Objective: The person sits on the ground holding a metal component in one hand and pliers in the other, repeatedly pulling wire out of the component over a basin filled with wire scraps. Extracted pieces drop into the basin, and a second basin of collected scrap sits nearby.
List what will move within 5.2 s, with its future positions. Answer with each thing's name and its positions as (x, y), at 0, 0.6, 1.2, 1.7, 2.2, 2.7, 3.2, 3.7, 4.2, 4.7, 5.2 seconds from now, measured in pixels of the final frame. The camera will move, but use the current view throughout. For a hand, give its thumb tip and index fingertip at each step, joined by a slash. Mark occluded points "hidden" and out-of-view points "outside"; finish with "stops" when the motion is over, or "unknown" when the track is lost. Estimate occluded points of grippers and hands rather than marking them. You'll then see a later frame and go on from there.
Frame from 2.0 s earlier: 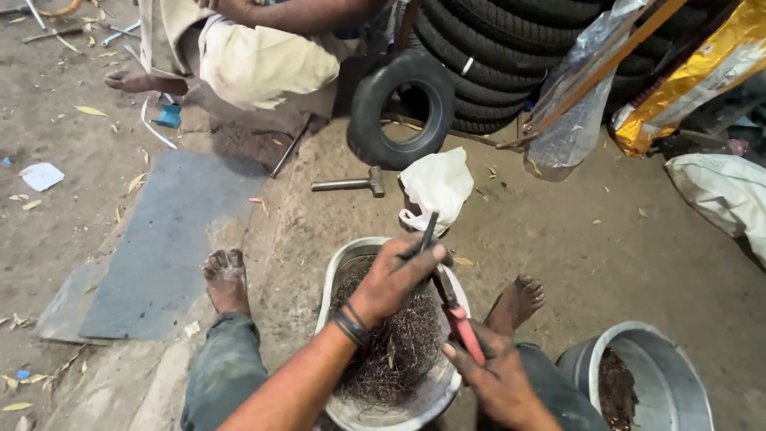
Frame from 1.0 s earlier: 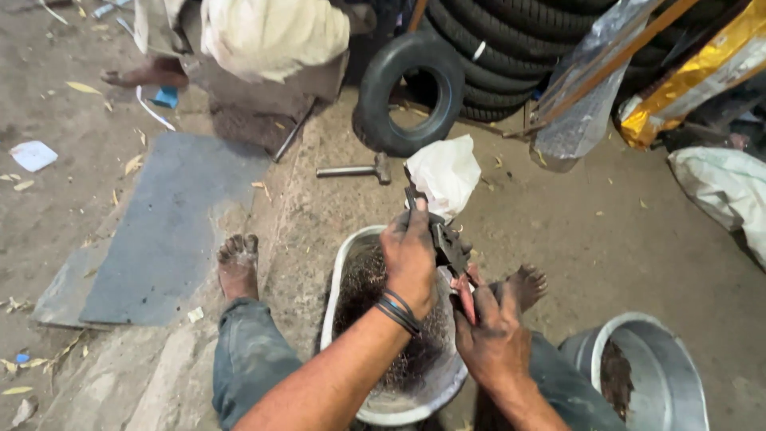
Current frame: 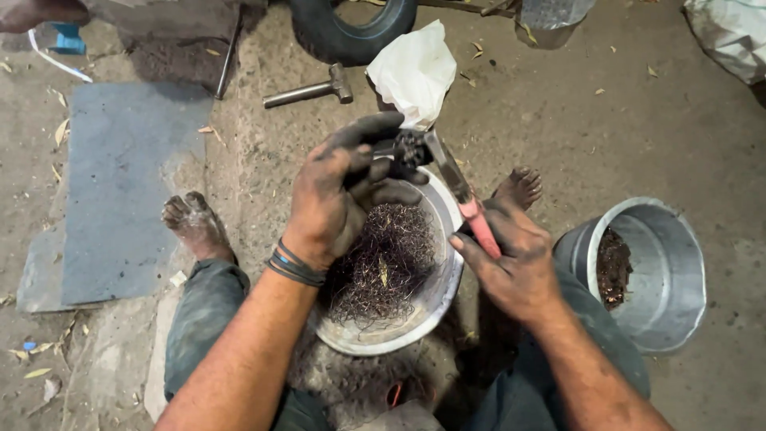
red-handled pliers: (467, 201) (455, 216) (455, 213) (454, 213) (449, 213) (449, 216) (479, 205) (480, 208) (476, 203) (465, 207) (471, 231)
dark metal motor armature with shaft: (405, 150) (382, 191) (396, 191) (373, 160) (364, 157) (370, 162) (394, 153) (388, 187) (399, 186) (405, 190) (407, 201)
left hand: (369, 145)/(398, 129) (374, 137)/(413, 151) (374, 140)/(400, 156) (365, 134)/(366, 123) (393, 152)/(367, 138) (406, 153)/(376, 134) (418, 179)/(396, 133) (411, 204)/(413, 176) (403, 178)/(416, 155) (395, 161)/(419, 158) (407, 171)/(429, 182)
right hand: (455, 243)/(467, 213) (457, 258)/(462, 224) (453, 252)/(463, 225) (452, 255)/(457, 226) (454, 252)/(461, 218) (447, 252)/(451, 219) (493, 239)/(500, 206) (485, 239)/(489, 208) (470, 241)/(478, 209) (462, 243)/(470, 209) (471, 269)/(479, 249)

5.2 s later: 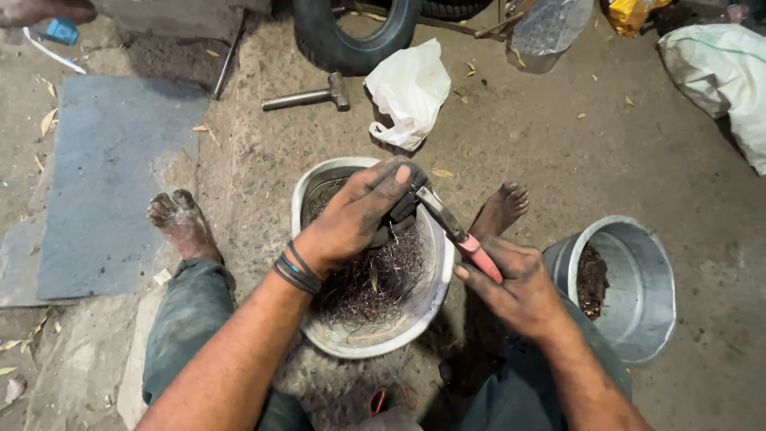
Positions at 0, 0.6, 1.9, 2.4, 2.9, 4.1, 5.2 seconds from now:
red-handled pliers: (461, 237) (457, 240) (459, 216) (468, 215) (467, 233) (461, 247) (448, 266)
dark metal motor armature with shaft: (403, 204) (417, 186) (411, 202) (409, 196) (411, 198) (387, 202) (378, 196)
left hand: (406, 175)/(425, 187) (400, 154)/(431, 168) (402, 164)/(429, 181) (399, 160)/(422, 182) (455, 225)/(441, 188) (366, 150)/(409, 196) (370, 156)/(388, 182)
right hand: (460, 273)/(468, 254) (463, 277)/(448, 268) (458, 247)/(468, 217) (461, 248)/(469, 215) (467, 265)/(470, 246) (464, 286)/(469, 282) (461, 304)/(454, 273)

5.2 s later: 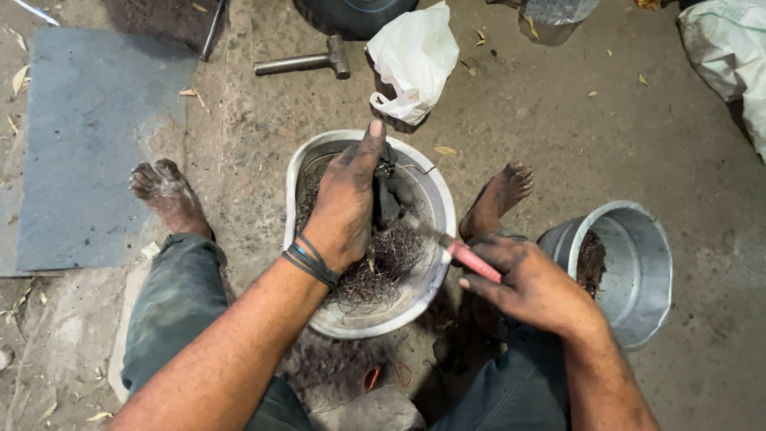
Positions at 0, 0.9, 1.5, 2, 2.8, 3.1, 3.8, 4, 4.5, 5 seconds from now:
red-handled pliers: (452, 247) (463, 223) (491, 204) (489, 208) (476, 216) (472, 218) (460, 237) (444, 253) (470, 213) (463, 216)
dark metal motor armature with shaft: (383, 170) (387, 159) (414, 167) (417, 172) (412, 167) (410, 166) (417, 177) (456, 203) (408, 164) (407, 161)
left hand: (375, 125)/(393, 155) (370, 121)/(398, 151) (435, 193)/(438, 136) (441, 202)/(436, 147) (418, 190)/(419, 130) (409, 193)/(413, 124) (409, 200)/(425, 144) (449, 235)/(468, 197) (425, 189)/(427, 137) (400, 183)/(419, 125)
right hand: (465, 287)/(459, 255) (481, 269)/(469, 229) (489, 244)/(501, 205) (486, 247)/(497, 209) (473, 256)/(481, 232) (471, 256)/(480, 233) (454, 275)/(451, 253) (446, 289)/(435, 260) (471, 262)/(468, 222) (466, 260)/(472, 238)

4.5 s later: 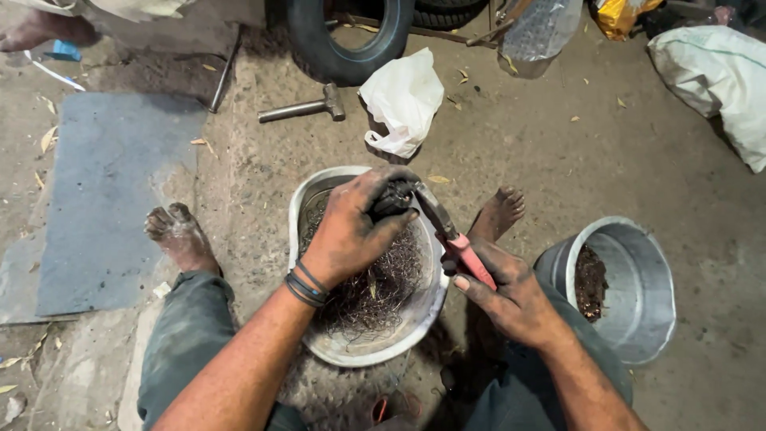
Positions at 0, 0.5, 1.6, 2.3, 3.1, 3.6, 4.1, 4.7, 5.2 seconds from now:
red-handled pliers: (455, 238) (449, 241) (444, 249) (433, 255) (452, 232) (460, 231) (463, 227) (440, 223) (450, 223)
dark metal motor armature with shaft: (393, 198) (392, 194) (393, 206) (380, 205) (391, 189) (398, 194) (401, 184) (377, 182) (398, 194)
left hand: (411, 218)/(408, 173) (389, 214)/(400, 163) (387, 182)/(421, 193) (362, 173)/(396, 178) (398, 212)/(407, 167) (405, 214)/(407, 165) (415, 199)/(396, 156) (405, 193)/(392, 164) (406, 201)/(409, 182)
right hand: (459, 284)/(454, 247) (455, 283)/(459, 261) (441, 290)/(432, 264) (441, 298)/(432, 282) (451, 269)/(456, 237) (466, 269)/(471, 236) (458, 264)/(465, 231) (439, 263)/(448, 225) (451, 264)/(457, 229)

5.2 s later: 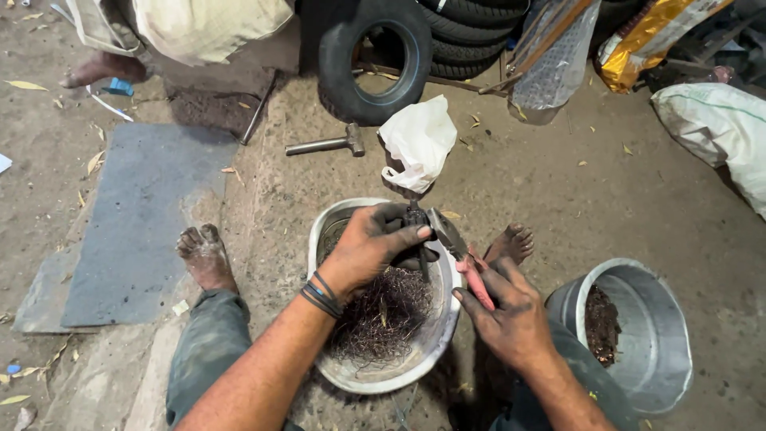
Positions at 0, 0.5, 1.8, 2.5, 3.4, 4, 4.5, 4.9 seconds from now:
red-handled pliers: (462, 256) (471, 251) (457, 254) (458, 256) (479, 257) (448, 266) (437, 279) (444, 276)
dark metal motor armature with shaft: (415, 226) (392, 202) (405, 214) (409, 213) (431, 215) (409, 237) (404, 229) (407, 223)
left hand: (423, 233)/(425, 216) (410, 218)/(397, 183) (419, 227)/(404, 192) (426, 232)/(407, 197) (431, 227)/(410, 194) (408, 199)/(416, 221) (380, 193)/(413, 216) (374, 188)/(421, 207)
right hand: (462, 294)/(468, 262) (461, 288)/(470, 264) (453, 291)/(465, 264) (454, 293)/(460, 271) (479, 291)/(486, 260) (452, 302)/(455, 260) (433, 318)/(436, 308) (449, 315)/(439, 321)

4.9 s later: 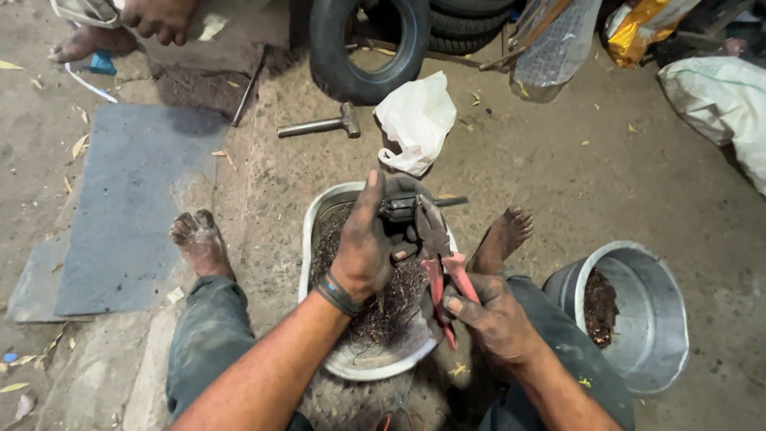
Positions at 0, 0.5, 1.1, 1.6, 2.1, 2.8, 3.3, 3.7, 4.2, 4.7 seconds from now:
red-handled pliers: (443, 261) (456, 246) (450, 244) (446, 268) (460, 250) (484, 251) (480, 253) (480, 253) (479, 246) (492, 241)
dark metal motor armature with shaft: (405, 207) (404, 207) (403, 209) (401, 213) (411, 208) (431, 227) (426, 223) (433, 229) (420, 217) (414, 212)
left hand: (369, 170)/(419, 190) (360, 172)/(416, 191) (407, 184)/(418, 188) (371, 171)/(422, 195) (392, 176)/(433, 179) (441, 246)/(435, 191) (435, 238)/(409, 186) (441, 254)/(445, 191) (435, 241)/(434, 193) (432, 229)/(423, 192)
right hand: (448, 302)/(437, 307) (448, 286)/(448, 260) (450, 280)/(460, 250) (455, 309)/(440, 303) (463, 291)/(457, 273) (475, 280)/(491, 260) (475, 281)/(494, 263) (475, 283)/(494, 262) (469, 284)/(478, 262) (480, 280)/(491, 259)

